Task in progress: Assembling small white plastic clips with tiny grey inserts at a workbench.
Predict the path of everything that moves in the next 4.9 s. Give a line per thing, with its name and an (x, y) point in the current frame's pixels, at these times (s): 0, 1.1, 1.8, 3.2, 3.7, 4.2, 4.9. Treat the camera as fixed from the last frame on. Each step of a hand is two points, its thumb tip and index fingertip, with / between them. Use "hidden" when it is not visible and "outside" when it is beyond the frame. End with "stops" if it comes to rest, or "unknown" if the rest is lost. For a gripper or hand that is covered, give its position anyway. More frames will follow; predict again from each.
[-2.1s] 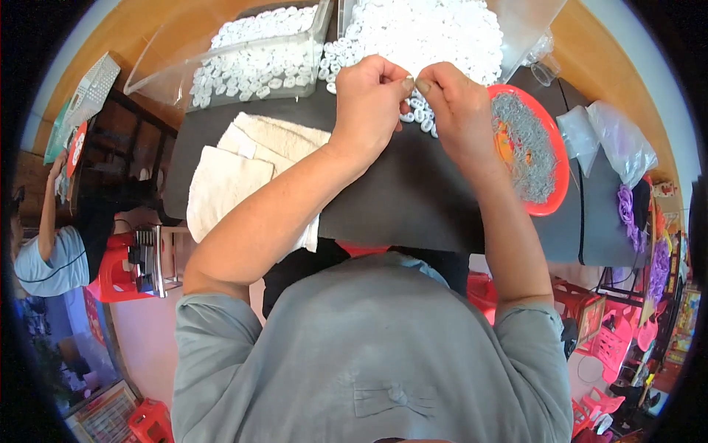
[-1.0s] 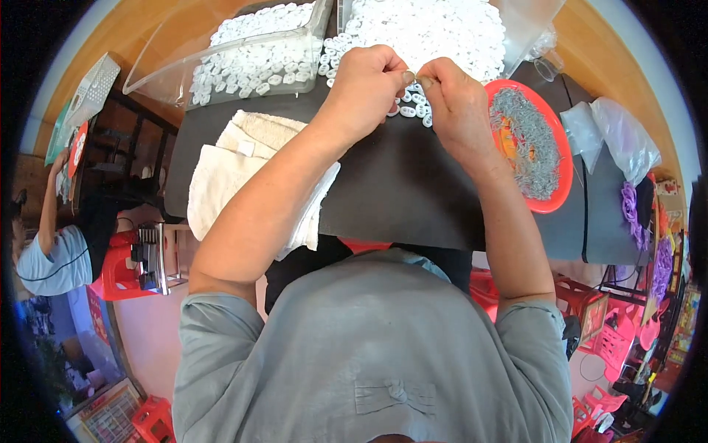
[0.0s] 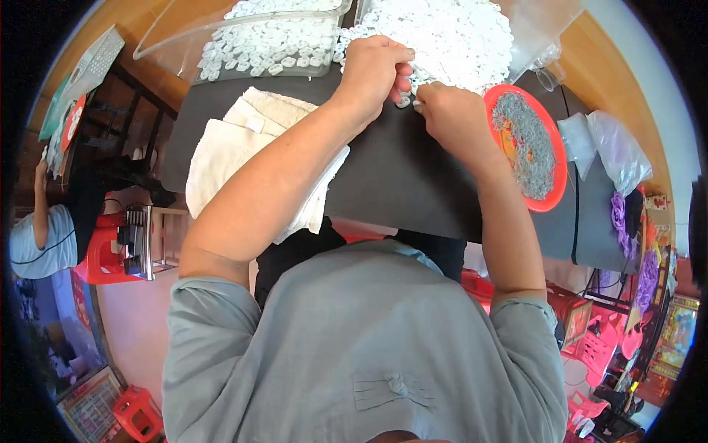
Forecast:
small white plastic clip insert: (413, 52) (420, 48) (439, 66) (455, 82) hidden hidden hidden
white oval clip shell: (418, 103) (404, 90) (450, 68) (455, 75) (451, 82) (445, 37) hidden
left hand: (412, 52)/(411, 61) (410, 45)/(418, 50) (432, 65)/(430, 72) (461, 89)/(460, 66) (461, 95)/(455, 74) (417, 25)/(412, 30) (421, 90)/(417, 82)
right hand: (421, 107)/(426, 102) (409, 91)/(406, 79) (461, 66)/(452, 56) (466, 66)/(458, 83) (465, 72)/(464, 98) (451, 29)/(445, 47) (514, 136)/(521, 126)

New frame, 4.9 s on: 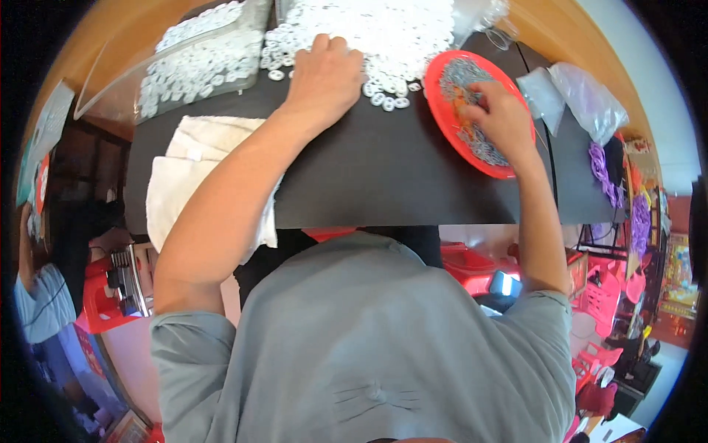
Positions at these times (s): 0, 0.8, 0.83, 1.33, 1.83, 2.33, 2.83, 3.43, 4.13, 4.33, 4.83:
small white plastic clip insert: hidden hidden hidden (366, 97) (365, 106) (364, 115) hidden hidden hidden hidden hidden
tiny grey metal spring: hidden hidden hidden hidden hidden hidden hidden hidden (423, 86) (409, 81) (409, 85)
left hand: (360, 75)/(355, 67) (361, 78)/(359, 71) (364, 82)/(361, 74) (362, 95)/(364, 90) (363, 115)/(364, 108) (355, 112)/(362, 106) (369, 118)/(367, 106) (376, 111)/(373, 103) (405, 100)/(411, 104) (403, 88)/(402, 98) (399, 85)/(399, 94)
right hand: (470, 102)/(476, 90) (456, 98)/(461, 97) (457, 98)/(461, 97) (470, 95)/(471, 92) (460, 107)/(460, 102) (459, 111)/(459, 107) (459, 108)/(463, 105) (470, 99)/(473, 97) (433, 86)/(428, 88) (416, 79)/(412, 79) (418, 84)/(415, 84)

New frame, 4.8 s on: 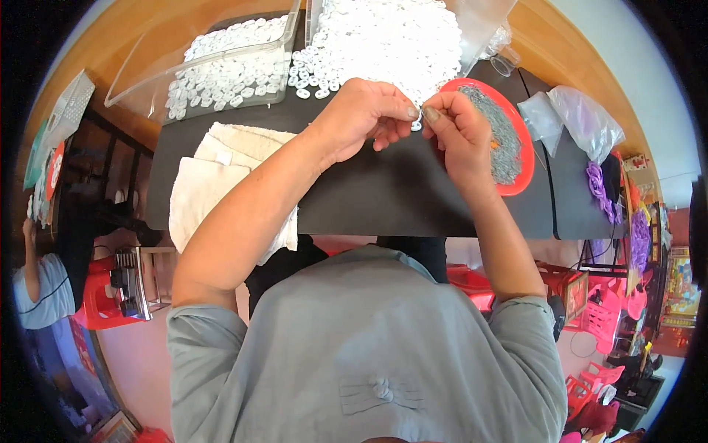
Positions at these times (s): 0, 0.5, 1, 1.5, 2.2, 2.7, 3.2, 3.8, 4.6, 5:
small white plastic clip insert: hidden (384, 139) (384, 139) (384, 139) (384, 139) (384, 139) (387, 146) (396, 105) (393, 79) (394, 76)
tiny grey metal spring: (421, 110) (420, 113) (420, 118) (427, 113) (402, 95) (406, 82) (401, 85) (396, 93) (398, 82) (397, 80)
left hand: (414, 109)/(413, 117) (411, 115)/(407, 118) (413, 122)/(410, 129) (413, 116)/(412, 126) (397, 92)/(399, 104) (387, 126)/(377, 122) (381, 146)/(375, 136) (391, 115)/(387, 106) (392, 80)/(393, 86) (392, 80)/(393, 83)
right hand: (429, 108)/(426, 108) (429, 111)/(421, 113) (428, 117)/(427, 119) (439, 120)/(440, 118) (412, 98)/(409, 87) (411, 83)/(412, 81) (407, 89)/(408, 87) (401, 93)/(400, 91) (404, 83)/(403, 79) (405, 83)/(402, 78)

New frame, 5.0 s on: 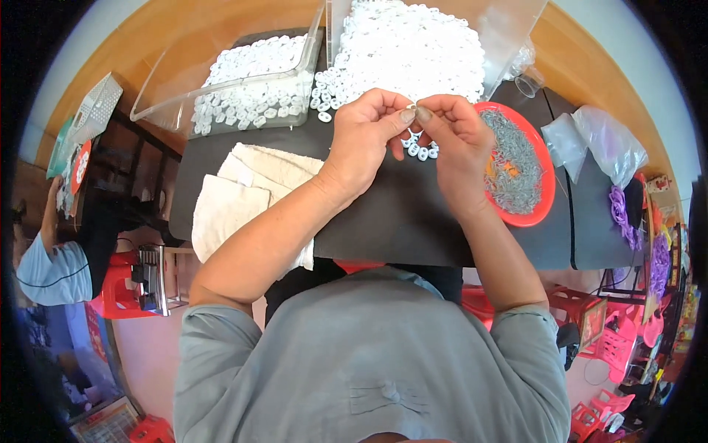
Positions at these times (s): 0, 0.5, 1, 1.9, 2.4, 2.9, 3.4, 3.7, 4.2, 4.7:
small white plastic clip insert: (412, 106) (403, 105) (405, 107) (401, 109) (406, 113) (397, 117) (384, 99) (386, 102) (391, 104) (394, 107)
tiny grey metal spring: (416, 109) (412, 108) (411, 110) (406, 111) (410, 115) (401, 117) hidden hidden hidden hidden
left hand: (410, 109)/(412, 111) (400, 107)/(401, 108) (404, 112)/(403, 111) (401, 112)/(399, 113) (405, 118)/(400, 125) (397, 118)/(392, 126) (382, 94)/(379, 103) (384, 95)/(382, 104) (391, 101)/(389, 111) (391, 103)/(389, 113)
right hand: (424, 111)/(421, 106) (420, 112)/(416, 113) (417, 114)/(416, 117) (417, 113)/(415, 111) (418, 115)/(421, 115) (409, 117)/(410, 117) (419, 127)/(416, 122) (424, 138)/(416, 132) (422, 145)/(417, 137) (417, 144)/(420, 138)

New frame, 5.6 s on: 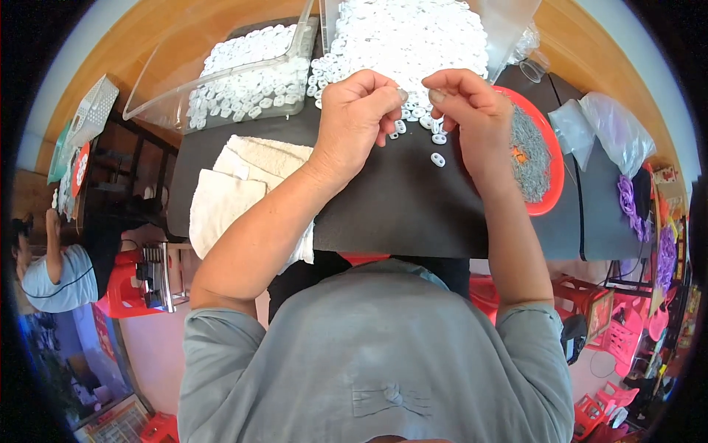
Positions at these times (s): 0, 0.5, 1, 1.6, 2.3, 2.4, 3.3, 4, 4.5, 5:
white oval clip shell: (428, 89) (420, 97) (417, 99) (426, 91) (426, 90) (425, 89) (419, 94) (419, 93) (422, 106) (420, 118)
right hand: (433, 94)/(429, 83) (428, 98)/(425, 98) (423, 97)/(422, 98) (430, 93)/(427, 88) (433, 90)/(426, 78) (432, 92)/(425, 79) (429, 94)/(417, 81) (430, 90)/(422, 95) (432, 96)/(427, 113) (429, 111)/(427, 126)

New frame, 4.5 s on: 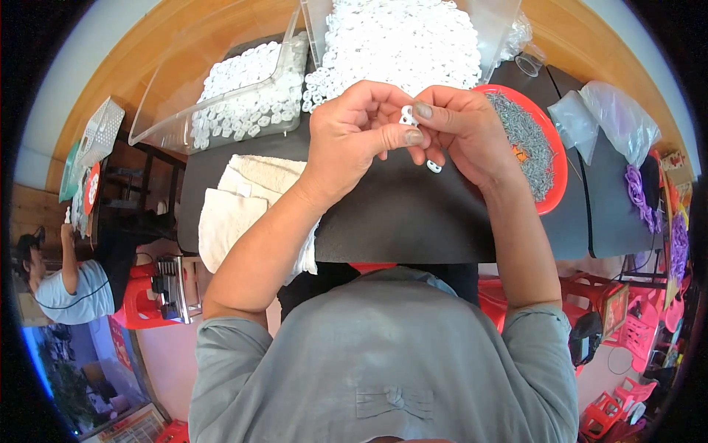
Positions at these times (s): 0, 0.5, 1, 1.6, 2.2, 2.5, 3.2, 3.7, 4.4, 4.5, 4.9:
white oval clip shell: (408, 115) (406, 128) (413, 101) hidden hidden hidden hidden hidden hidden hidden hidden
tiny grey metal spring: hidden hidden hidden hidden hidden hidden hidden (418, 112) (399, 105) (402, 107) (427, 91)
left hand: (416, 130)/(409, 103) (418, 141)/(411, 120) (389, 100)/(386, 92) (392, 135)/(388, 128) (384, 138)/(381, 135) (396, 133)/(393, 130) (410, 141)/(408, 132) (410, 111)/(415, 124) (390, 101)/(397, 115) (392, 103)/(399, 116) (398, 166)/(392, 157)
right hand: (418, 104)/(415, 121) (414, 120)/(414, 135) (419, 97)/(419, 111) (458, 69)/(459, 67) (488, 145)/(487, 137) (483, 137)/(483, 132) (489, 119)/(494, 114) (425, 111)/(426, 110) (409, 110)/(407, 108) (411, 110)/(410, 109) (433, 95)/(436, 97)

